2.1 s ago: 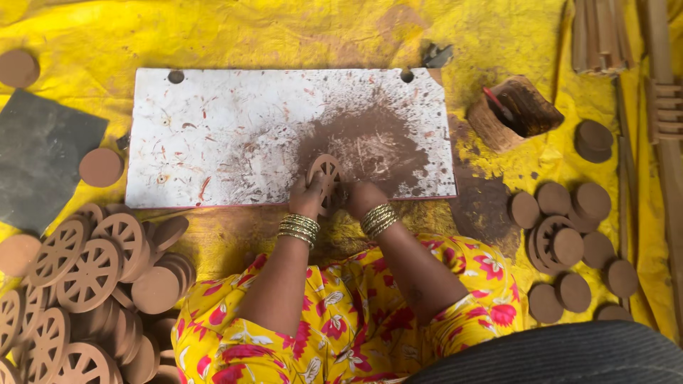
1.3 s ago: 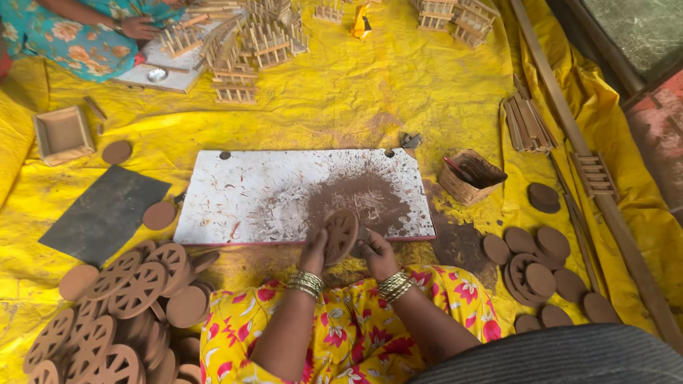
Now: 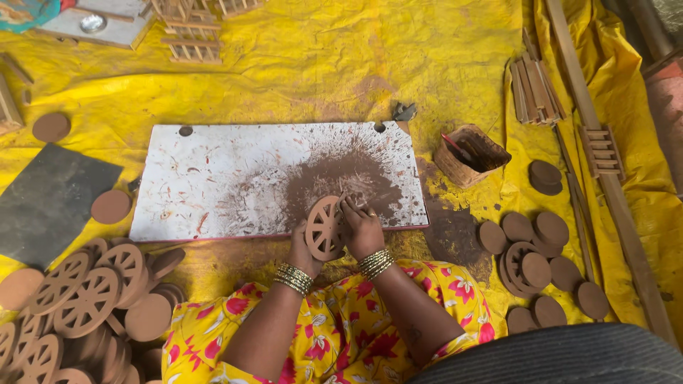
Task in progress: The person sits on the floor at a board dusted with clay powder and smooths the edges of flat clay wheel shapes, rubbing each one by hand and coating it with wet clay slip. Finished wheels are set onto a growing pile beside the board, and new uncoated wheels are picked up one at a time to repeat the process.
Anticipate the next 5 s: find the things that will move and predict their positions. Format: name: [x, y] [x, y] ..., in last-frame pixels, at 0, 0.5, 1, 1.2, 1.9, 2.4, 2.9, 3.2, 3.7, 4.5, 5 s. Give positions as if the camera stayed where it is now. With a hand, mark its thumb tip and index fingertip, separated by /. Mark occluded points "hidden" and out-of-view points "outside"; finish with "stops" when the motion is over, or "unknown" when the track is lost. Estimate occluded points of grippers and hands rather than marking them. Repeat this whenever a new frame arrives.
spoked brown clay wheel: [326, 227] [326, 229] [324, 231] [333, 245] [304, 221] [327, 230] [292, 214] [307, 219] [310, 225] [307, 231] [307, 232]
small gray sandpaper piece: [348, 211] [348, 216] [341, 226] [334, 230] [306, 248] [322, 241] [339, 234] [306, 246] [320, 242] [316, 239] [318, 231]
left hand: [303, 219]/[326, 215] [304, 218]/[328, 216] [305, 218]/[327, 215] [321, 225]/[337, 228] [275, 221]/[291, 212] [302, 224]/[327, 220] [262, 214]/[286, 198] [278, 208]/[308, 202] [284, 218]/[305, 207] [288, 218]/[307, 215] [289, 221]/[307, 213]
right hand: [343, 233]/[340, 202] [342, 233]/[343, 206] [344, 235]/[342, 211] [346, 239]/[339, 210] [324, 271]/[308, 250] [336, 242]/[319, 228] [348, 250]/[319, 238] [331, 261]/[307, 244] [334, 255]/[317, 232] [332, 236]/[325, 223] [326, 231]/[325, 224]

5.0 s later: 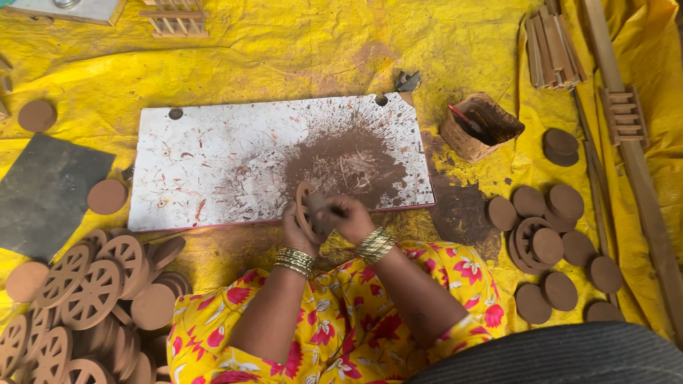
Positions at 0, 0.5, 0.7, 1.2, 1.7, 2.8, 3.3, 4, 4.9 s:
spoked brown clay wheel: [308, 211] [313, 209] [321, 208] [250, 191] outside hidden hidden [98, 366] [98, 366]
spoked brown clay wheel: [535, 242] [535, 242] [535, 242] [535, 242] [535, 242] [535, 242] [535, 242] [535, 242] [536, 282]
small gray sandpaper piece: [319, 210] [310, 214] [351, 198] [355, 196] [350, 208] [455, 192] [516, 293] hidden [556, 265]
left hand: [289, 201]/[308, 192] [300, 191]/[321, 188] [298, 198]/[318, 192] [207, 207]/[230, 178] outside outside/[84, 359] [214, 239]/[229, 229] [312, 228]/[312, 220] [319, 227]/[321, 217]
right hand: [327, 210]/[326, 202] [322, 210]/[321, 202] [344, 197]/[348, 191] [345, 197]/[347, 191] [342, 214]/[343, 202] [457, 188]/[460, 182] [514, 289]/[520, 285] [498, 238]/[509, 228] [560, 244]/[564, 244]

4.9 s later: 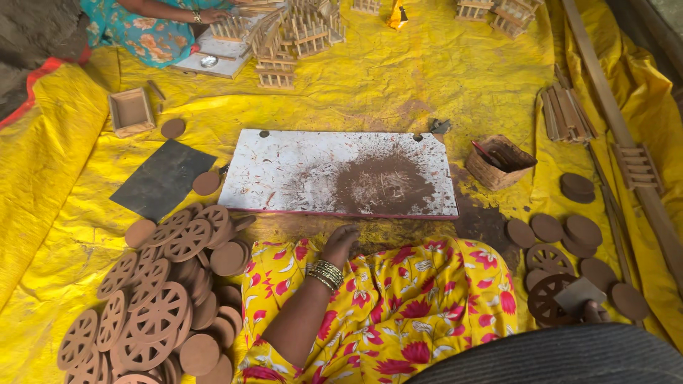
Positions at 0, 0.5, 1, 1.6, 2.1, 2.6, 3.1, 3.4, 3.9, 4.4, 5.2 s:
spoked brown clay wheel: [556, 301] [597, 294] [426, 206] [352, 212] [355, 221] [356, 224] [362, 229] [358, 224] stops
small gray sandpaper piece: [579, 295] [634, 302] [438, 214] [393, 197] [375, 213] [378, 216] [376, 214] [340, 218] [379, 212] [355, 221] [353, 227]
left hand: [356, 232]/[358, 226] [370, 230]/[372, 224] [362, 221]/[365, 221] [328, 201]/[348, 197] [336, 208]/[354, 203] [336, 209]/[353, 205] [345, 208]/[367, 208] [338, 208]/[357, 215] [339, 208]/[360, 208] [332, 205]/[352, 205] [341, 212]/[362, 217]
right hand: [581, 273]/[586, 276] [646, 290]/[635, 290] [451, 212]/[445, 210] [390, 203]/[388, 201] [377, 228]/[368, 207] [374, 228]/[362, 209] [377, 221]/[369, 197] [360, 229]/[348, 211] [378, 214]/[370, 192] [365, 232]/[351, 219] [359, 224]/[357, 216]

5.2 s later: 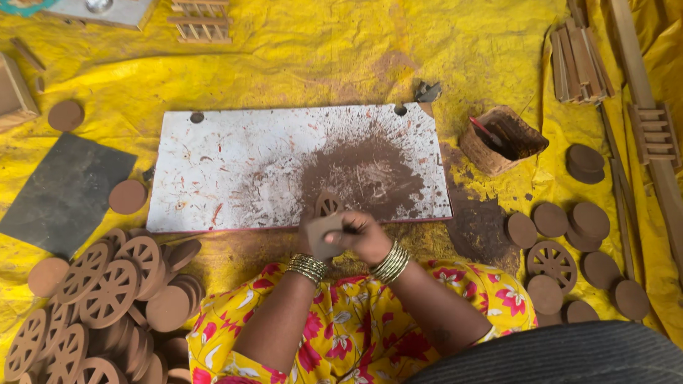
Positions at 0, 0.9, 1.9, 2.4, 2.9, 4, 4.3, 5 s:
spoked brown clay wheel: [329, 217] [326, 221] [333, 227] [334, 223] [324, 219] [311, 212] [307, 214] [316, 218]
left hand: [309, 209]/[336, 209] [307, 207]/[336, 208] [300, 206]/[340, 210] [319, 213]/[334, 207] [301, 211]/[325, 203] [288, 211]/[301, 198] [285, 215]/[300, 199] [294, 215]/[309, 204]
right hand: [332, 231]/[329, 221] [334, 227]/[324, 217] [330, 233]/[319, 218] [342, 225]/[333, 202] [337, 239]/[324, 215] [336, 254]/[322, 226] [341, 257]/[328, 232] [336, 241]/[323, 219]

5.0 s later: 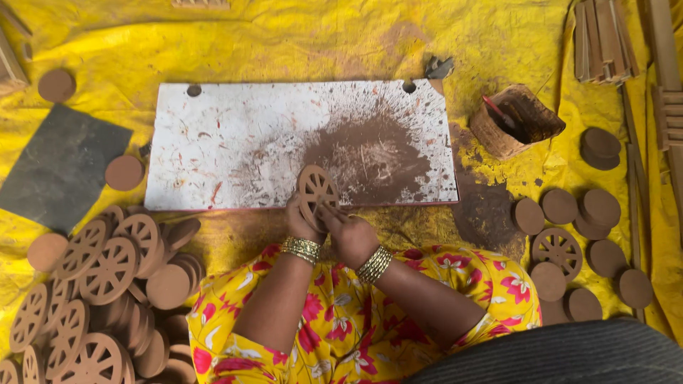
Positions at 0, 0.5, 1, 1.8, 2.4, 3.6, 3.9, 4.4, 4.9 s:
spoked brown clay wheel: [318, 197] [322, 198] [326, 201] [327, 204] [330, 207] [305, 194] [322, 200] stops
small gray sandpaper piece: [321, 211] [313, 214] [324, 210] [342, 201] [337, 207] [339, 200] [365, 196] [359, 194] [340, 203]
left hand: [295, 193]/[311, 183] [302, 191]/[318, 182] [302, 191]/[322, 184] [304, 196]/[321, 190] [304, 190]/[328, 186] [275, 186]/[301, 173] [298, 190]/[317, 181] [295, 192]/[313, 182] [301, 189]/[322, 181]
right hand: [338, 222]/[325, 199] [336, 230]/[320, 205] [342, 217]/[332, 191] [343, 227]/[339, 198] [335, 215]/[331, 193] [344, 209]/[335, 199] [356, 208]/[361, 199] [353, 210]/[355, 195] [343, 211]/[344, 202]

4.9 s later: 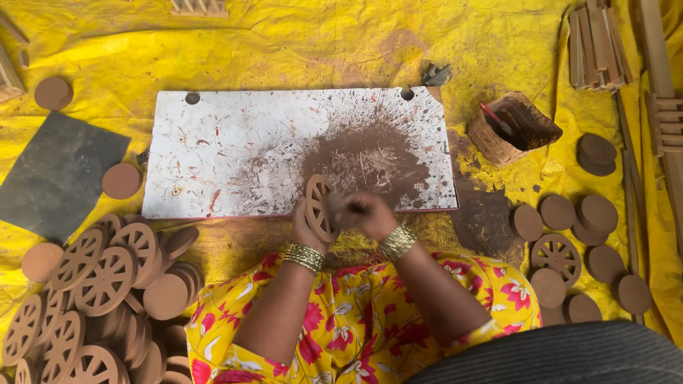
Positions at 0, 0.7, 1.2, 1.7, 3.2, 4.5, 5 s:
spoked brown clay wheel: [320, 208] [329, 211] [330, 209] [335, 204] [341, 197] [330, 205] [323, 203]
small gray sandpaper piece: [339, 209] [358, 196] [333, 213] [334, 232] [346, 212] [364, 197] [362, 197]
left hand: [300, 196]/[321, 187] [308, 200]/[326, 194] [311, 192]/[330, 187] [317, 193]/[341, 189] [325, 189]/[346, 186] [303, 198]/[326, 189] [301, 198]/[318, 187]
right hand: [342, 218]/[343, 208] [351, 211]/[355, 204] [347, 210]/[344, 206] [343, 223]/[338, 217] [348, 224]/[341, 209] [356, 204]/[358, 196] [353, 212]/[361, 208]

